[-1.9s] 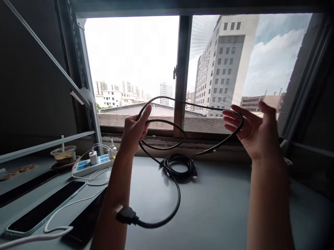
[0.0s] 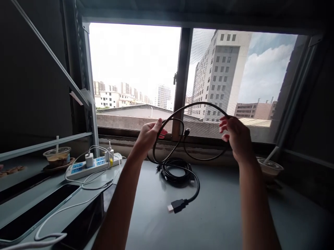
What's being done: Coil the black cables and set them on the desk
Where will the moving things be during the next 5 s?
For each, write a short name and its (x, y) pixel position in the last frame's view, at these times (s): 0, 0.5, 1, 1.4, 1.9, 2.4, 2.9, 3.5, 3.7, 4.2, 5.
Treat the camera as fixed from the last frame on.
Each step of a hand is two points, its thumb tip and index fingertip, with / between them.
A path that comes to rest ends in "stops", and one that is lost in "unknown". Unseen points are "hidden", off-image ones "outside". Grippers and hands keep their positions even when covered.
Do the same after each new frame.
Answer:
black HDMI cable: (188, 139) (191, 148) (197, 154) (210, 146) (210, 146) (189, 157) (191, 151) (189, 140) (192, 142) (196, 136) (189, 131)
left hand: (161, 118)/(162, 132) (181, 121)/(165, 136) (194, 134)/(185, 131) (213, 170)/(195, 147) (212, 169)/(198, 177) (186, 128)/(181, 129) (185, 134)/(182, 138) (174, 127)/(166, 138) (174, 127)/(167, 137) (181, 134)/(177, 142) (175, 124)/(174, 136)
right hand: (226, 119)/(221, 124) (211, 120)/(203, 126) (206, 124)/(213, 135) (224, 115)/(220, 121) (208, 122)/(209, 133) (188, 137)/(187, 134) (191, 133)/(191, 127) (200, 121)/(194, 126) (200, 127)/(198, 127) (213, 118)/(220, 134) (200, 123)/(207, 127)

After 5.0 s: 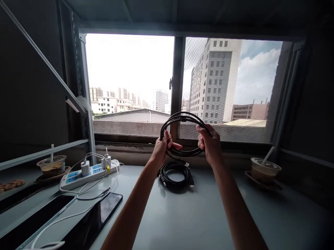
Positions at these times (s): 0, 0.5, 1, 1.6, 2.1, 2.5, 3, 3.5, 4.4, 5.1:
black HDMI cable: (185, 135) (180, 145) (186, 150) (179, 138) (176, 148) (167, 155) (165, 161) (178, 172) stops
left hand: (171, 129)/(171, 140) (167, 131)/(171, 135) (184, 135)/(180, 141) (164, 119)/(154, 140) (165, 131)/(165, 145) (167, 135)/(158, 145) (169, 147)/(163, 151) (174, 173)/(171, 169) (167, 170)/(164, 163) (152, 172)/(152, 168)
right hand: (195, 127)/(202, 130) (189, 129)/(187, 119) (192, 128)/(189, 127) (188, 130)/(193, 143) (179, 135)/(183, 153) (178, 146)/(176, 136) (176, 151)/(174, 145) (185, 165)/(187, 164) (183, 168)/(182, 162) (196, 176)/(200, 177)

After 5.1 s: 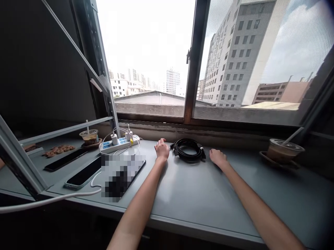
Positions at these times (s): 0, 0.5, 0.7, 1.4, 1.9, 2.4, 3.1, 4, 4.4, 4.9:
left hand: (167, 145)/(167, 142) (175, 154)/(172, 152) (175, 153)/(172, 151) (173, 150)/(170, 152) (170, 148)/(172, 149) (171, 146)/(171, 146) (169, 145)/(169, 146) (171, 145)/(172, 146) stops
right hand: (208, 151)/(211, 153) (206, 155)/(210, 158) (206, 155)/(210, 158) (207, 155)/(210, 159) (206, 152)/(209, 157) stops

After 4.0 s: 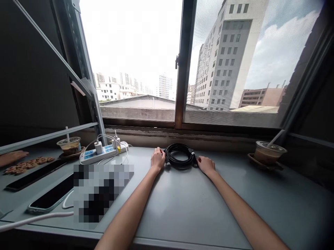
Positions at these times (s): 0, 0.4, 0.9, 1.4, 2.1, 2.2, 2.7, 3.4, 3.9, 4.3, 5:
right hand: (196, 159)/(200, 163) (195, 159)/(199, 163) (196, 159)/(199, 163) (196, 160)/(199, 163) (196, 159)/(199, 162) (196, 159)/(199, 161) (196, 159)/(199, 161) (196, 159)/(199, 161) (196, 159)/(199, 162) (196, 160)/(200, 163) (198, 153)/(198, 155)

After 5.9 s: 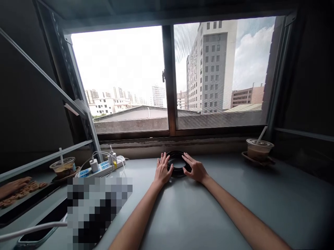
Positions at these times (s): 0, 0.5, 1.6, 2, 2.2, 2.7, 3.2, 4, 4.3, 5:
left hand: (172, 165)/(170, 156) (169, 164)/(166, 156) (162, 167)/(159, 166) (161, 167)/(159, 166) stops
right hand: (185, 167)/(182, 156) (185, 165)/(184, 157) (196, 164)/(198, 161) stops

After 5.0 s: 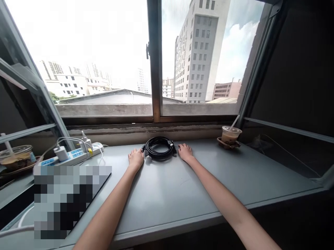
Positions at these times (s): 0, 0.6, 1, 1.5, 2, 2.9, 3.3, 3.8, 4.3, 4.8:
black HDMI cable: (159, 147) (159, 147) (159, 149) (152, 150) (133, 151) (119, 150) (119, 149) (120, 149) (107, 140) (140, 142)
bundle of coiled black cables: (159, 151) (159, 151) (160, 152) (152, 154) (132, 155) (120, 154) stops
left hand: (141, 152)/(143, 152) (162, 152)/(162, 148) (169, 161)/(164, 156) (162, 159)/(154, 160) (144, 155)/(141, 156) (133, 152)/(130, 148) (134, 150)/(131, 149) (134, 148)/(132, 149) (122, 134)/(124, 136) (150, 138)/(151, 142)

